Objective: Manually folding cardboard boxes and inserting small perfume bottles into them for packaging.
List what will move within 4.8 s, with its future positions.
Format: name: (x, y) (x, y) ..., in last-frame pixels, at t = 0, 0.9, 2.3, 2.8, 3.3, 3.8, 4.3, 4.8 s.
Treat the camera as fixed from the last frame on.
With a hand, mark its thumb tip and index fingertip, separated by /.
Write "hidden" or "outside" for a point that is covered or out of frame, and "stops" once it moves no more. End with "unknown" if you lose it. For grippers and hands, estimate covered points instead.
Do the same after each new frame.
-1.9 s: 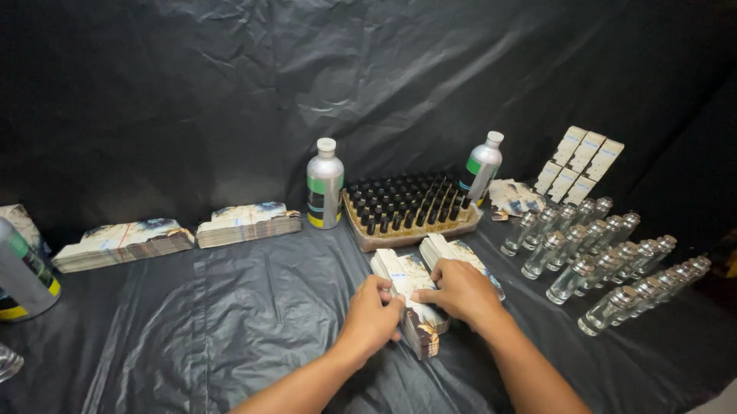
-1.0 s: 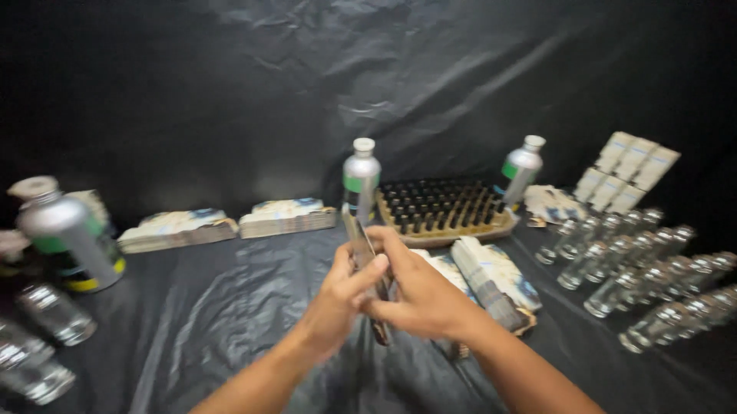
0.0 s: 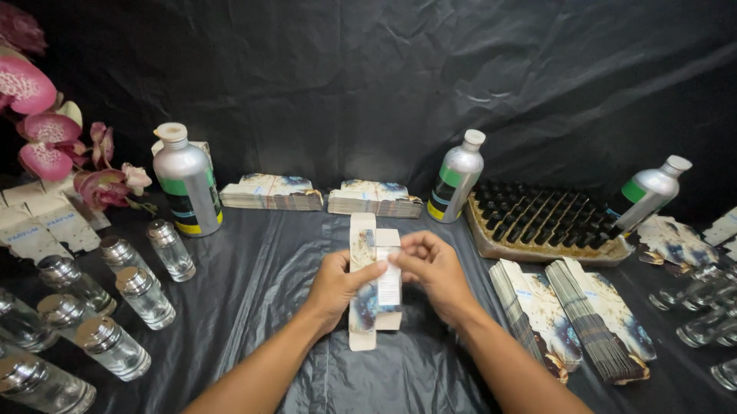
left hand: (393, 263)/(380, 265) (397, 265)/(386, 271) (385, 261)/(377, 263) (278, 210)/(329, 221) (391, 285)/(382, 274) (379, 263)/(372, 268) (393, 270)/(386, 274) (370, 250)/(364, 254)
right hand: (388, 255)/(399, 245) (394, 265)/(396, 271) (385, 279)/(388, 282) (409, 264)/(407, 250) (427, 229)/(409, 242) (388, 266)/(388, 270) (402, 258)/(400, 262) (387, 295)/(387, 297)

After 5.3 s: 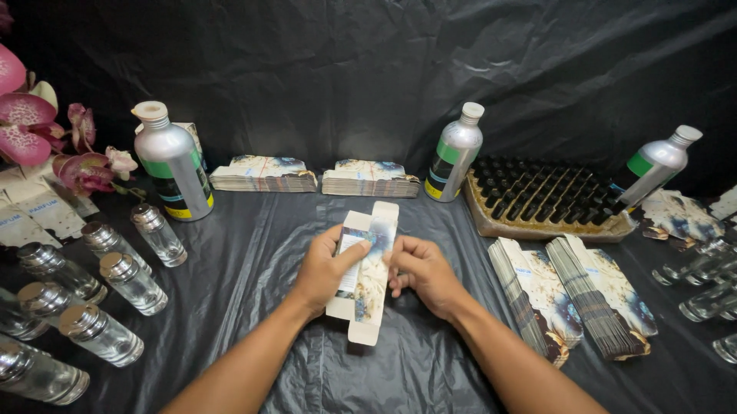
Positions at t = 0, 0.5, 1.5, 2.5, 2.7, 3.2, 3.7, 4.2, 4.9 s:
cream and blue cardboard perfume box: (366, 271) (373, 272) (372, 259) (392, 273) (390, 273) (390, 276) stops
left hand: (373, 245)/(370, 246) (380, 246)/(376, 246) (374, 239)/(380, 239) (399, 268)/(390, 246) (398, 269)/(389, 246) (394, 271)/(388, 250) stops
right hand: (385, 260)/(387, 265) (394, 245)/(393, 250) (383, 255)/(385, 247) (391, 210)/(388, 208) (401, 214)/(385, 206) (404, 219)/(384, 208) (398, 219)/(384, 210) (406, 223)/(382, 211) (382, 215)/(383, 215)

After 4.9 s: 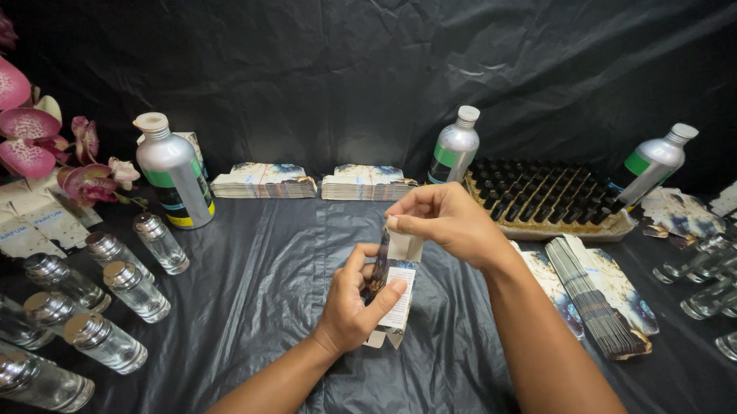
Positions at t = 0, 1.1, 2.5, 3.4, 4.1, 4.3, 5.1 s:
left hand: (401, 282)/(392, 261) (399, 282)/(392, 261) (401, 279)/(377, 227) (390, 273)/(394, 232) (392, 264)/(384, 243) (391, 264)/(378, 243) (391, 262)/(388, 228)
right hand: (387, 223)/(387, 223) (394, 237)/(383, 218) (398, 239)/(399, 205) (396, 245)/(385, 202) (395, 237)/(393, 235) (393, 238)/(399, 239) (393, 241)/(401, 242)

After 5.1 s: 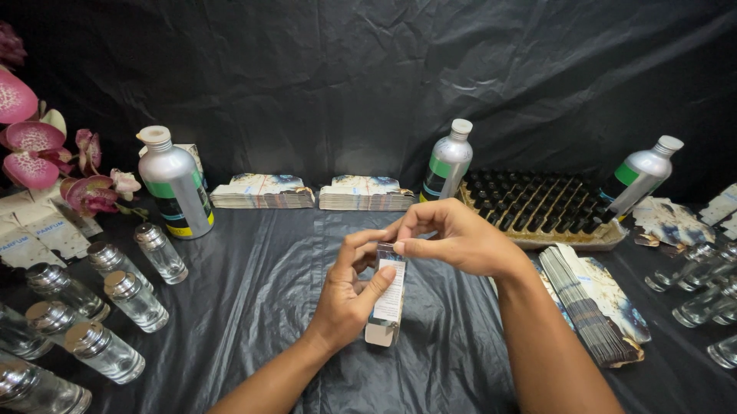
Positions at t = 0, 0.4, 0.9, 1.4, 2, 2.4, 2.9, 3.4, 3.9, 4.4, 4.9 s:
cream and blue cardboard perfume box: (387, 291) (387, 273) (394, 255) (408, 250) (406, 248) (394, 251) (394, 258) stops
small black-capped perfume bottle: hidden hidden hidden hidden (494, 222) (466, 191) (405, 231) hidden hidden hidden hidden
left hand: (392, 270)/(388, 236) (373, 248)/(358, 240) (385, 286)/(382, 233) (412, 271)/(400, 239) (411, 267)/(403, 234) (398, 268)/(392, 238) (399, 275)/(391, 242) (401, 276)/(391, 244) (400, 275)/(391, 246) (400, 276)/(390, 239) (398, 265)/(385, 231)
right hand: (394, 249)/(402, 250) (396, 290)/(389, 231) (406, 269)/(403, 209) (458, 199)/(453, 186) (496, 217)/(497, 210) (484, 174)/(487, 166) (419, 218)/(417, 204) (393, 247)/(397, 243) (394, 251)/(399, 243) (411, 219)/(415, 221) (408, 254)/(406, 233)

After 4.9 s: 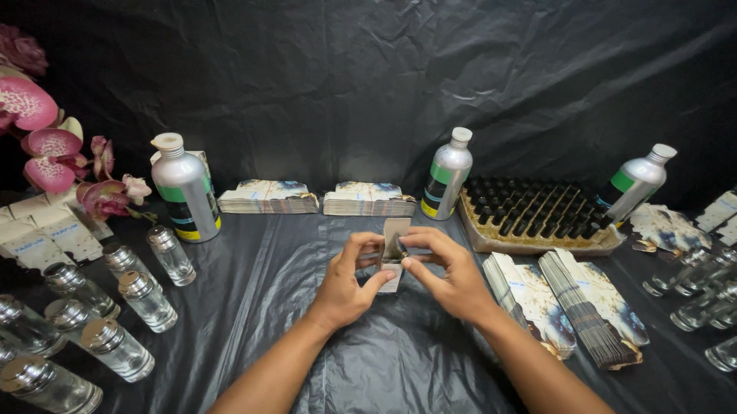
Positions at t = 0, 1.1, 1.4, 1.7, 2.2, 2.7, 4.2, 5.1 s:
left hand: (395, 273)/(382, 238) (397, 274)/(406, 253) stops
right hand: (404, 261)/(402, 241) (411, 215)/(403, 203) (390, 222)/(387, 225) (390, 232)/(388, 229) (389, 234)/(387, 232) (389, 234)/(388, 235) (391, 235)/(391, 232) (400, 233)/(393, 230)

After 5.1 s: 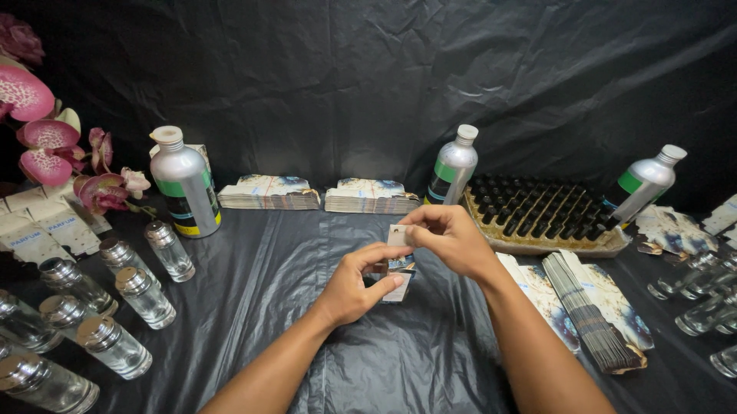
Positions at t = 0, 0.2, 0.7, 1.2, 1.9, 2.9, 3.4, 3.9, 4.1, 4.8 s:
cream and blue cardboard perfume box: (397, 275) (398, 274) (394, 267) (393, 265) (390, 261) (413, 203) stops
left hand: (405, 276)/(412, 248) (404, 276)/(409, 249) (399, 267)/(386, 246) (398, 267)/(377, 242) (389, 257)/(388, 247) (414, 209)/(405, 188) (414, 208)/(403, 187) (411, 208)/(393, 176) (416, 216)/(402, 202) (452, 277)/(437, 259)
right hand: (406, 231)/(399, 227) (408, 243)/(399, 228) (401, 255)/(398, 240) (398, 257)/(404, 249) (401, 264)/(399, 252) (434, 211)/(425, 183) (456, 211)/(448, 195) (494, 225)/(486, 222) (525, 271)/(515, 251) (540, 301)/(532, 263)

